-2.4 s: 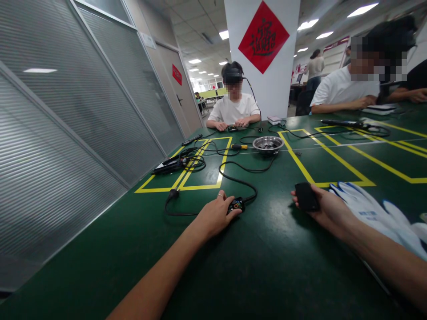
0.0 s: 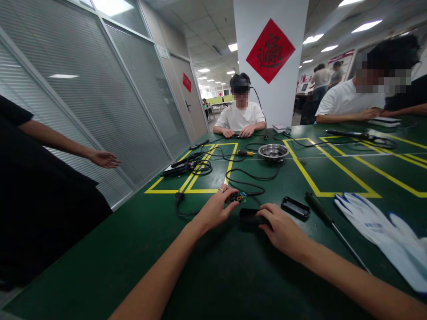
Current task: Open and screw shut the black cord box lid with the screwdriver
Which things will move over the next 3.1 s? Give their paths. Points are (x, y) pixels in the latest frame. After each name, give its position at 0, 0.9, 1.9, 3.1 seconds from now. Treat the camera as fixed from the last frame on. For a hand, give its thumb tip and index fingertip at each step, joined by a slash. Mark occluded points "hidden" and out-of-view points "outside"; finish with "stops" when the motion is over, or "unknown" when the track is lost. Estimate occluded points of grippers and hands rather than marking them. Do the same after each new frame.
black cord box lid: (295, 208) (295, 208) (297, 209) (272, 219)
black cord box base: (252, 219) (265, 236) (268, 237) (268, 233)
circuit board with black power cord: (234, 197) (264, 228) stops
left hand: (239, 202)/(243, 195) (257, 241)/(267, 219) (264, 240)/(268, 225) (277, 231)/(275, 211)
right hand: (263, 225)/(255, 218) (292, 234)/(276, 226) (302, 215)/(299, 199) (285, 234)/(282, 216)

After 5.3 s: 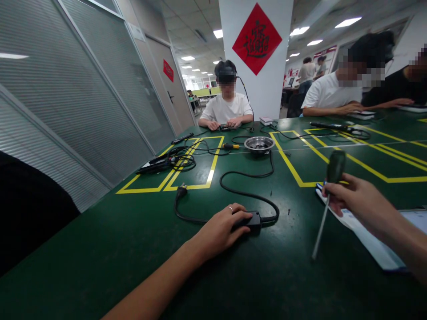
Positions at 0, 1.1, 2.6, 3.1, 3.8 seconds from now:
long screwdriver with dark green handle: (330, 194) (349, 193) (322, 202) (320, 196) (320, 196)
right hand: (323, 185)/(324, 184) (353, 181)/(358, 180) (342, 194)/(345, 181) (337, 195)/(383, 164) (343, 191)/(378, 163)

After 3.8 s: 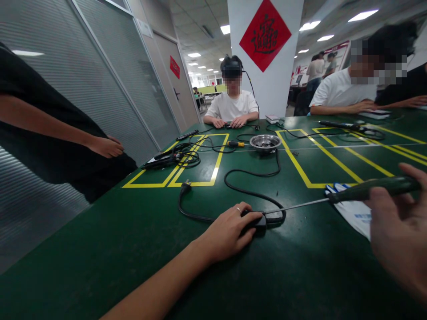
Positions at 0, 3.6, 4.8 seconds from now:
long screwdriver with dark green handle: (334, 198) hidden (322, 214)

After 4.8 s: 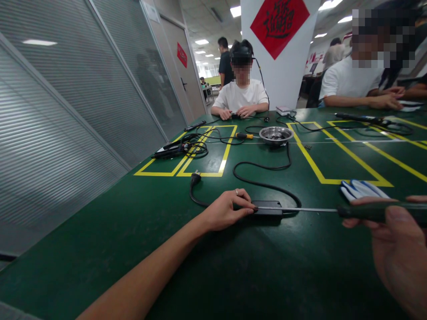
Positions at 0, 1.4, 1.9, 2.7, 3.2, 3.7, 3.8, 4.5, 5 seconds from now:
long screwdriver with dark green handle: (342, 212) (343, 211) (332, 208) (334, 206) stops
right hand: (379, 203)/(397, 198) (387, 204)/(409, 199) (356, 209)/(402, 182) (376, 204)/(401, 179) (368, 199)/(395, 180) (370, 209)/(413, 181) (373, 210)/(404, 183) (371, 211)/(396, 181) (363, 211)/(395, 179)

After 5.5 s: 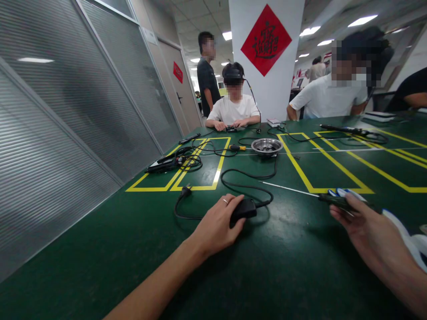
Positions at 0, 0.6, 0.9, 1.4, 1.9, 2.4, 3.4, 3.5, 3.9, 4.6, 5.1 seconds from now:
black cord box lid: (244, 208) (226, 204) (222, 202) (252, 217) (274, 226) (288, 202) (279, 195) (279, 196) (287, 201) stops
black cord box base: (247, 215) (228, 210) (224, 210) (217, 212) (217, 212) (225, 211) (224, 208) (224, 208) (224, 209) (260, 249) (262, 247)
circuit board with black power cord: (245, 211) (225, 206) (222, 206) (218, 207) (218, 207) (224, 205) (217, 194) (214, 192) (214, 190) (225, 199) (263, 238)
long screwdriver with dark green handle: (322, 197) (320, 209) (320, 228) (344, 225) stops
left hand: (244, 220)/(247, 198) (230, 212)/(228, 203) (227, 210)/(224, 202) (258, 232)/(255, 210) (258, 225)/(250, 204) (227, 210)/(226, 202) (226, 195)/(219, 188) (224, 193)/(217, 187) (222, 191)/(215, 186) (235, 201)/(226, 195) (273, 256)/(261, 236)
right hand: (346, 196)/(344, 193) (349, 224)/(355, 212) (343, 252)/(344, 232) (285, 240)/(283, 211) (285, 218)/(275, 213) (293, 193)/(283, 188) (277, 199)/(276, 189) (275, 202)/(273, 189) (228, 227)/(219, 210) (272, 261)/(259, 248) (282, 243)/(265, 229)

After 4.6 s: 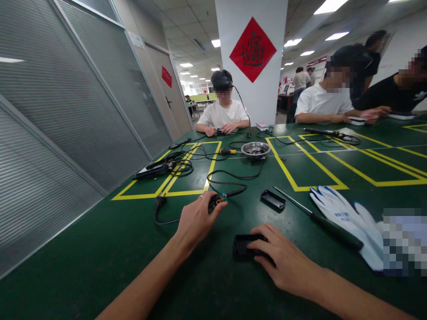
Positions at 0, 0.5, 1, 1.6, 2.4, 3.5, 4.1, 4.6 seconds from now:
black cord box lid: (273, 200) (273, 200) (273, 200) (273, 200) (278, 200) (242, 228) (248, 234) (249, 230)
circuit board with black power cord: (215, 202) (250, 235) (248, 238) (253, 238) (253, 234) (250, 236) (250, 238) (249, 233)
left hand: (224, 203)/(216, 197) (260, 252)/(249, 234) (249, 255)/(250, 232) (255, 252)/(261, 223) (255, 244)/(257, 219) (243, 240)/(252, 216) (258, 256)/(255, 216) (253, 245)/(256, 214)
right hand: (260, 257)/(247, 246) (268, 239)/(253, 227) (268, 242)/(253, 230) (270, 231)/(262, 230) (281, 208)/(279, 196) (287, 218)/(283, 210) (287, 216)/(282, 209) (327, 231)/(328, 227)

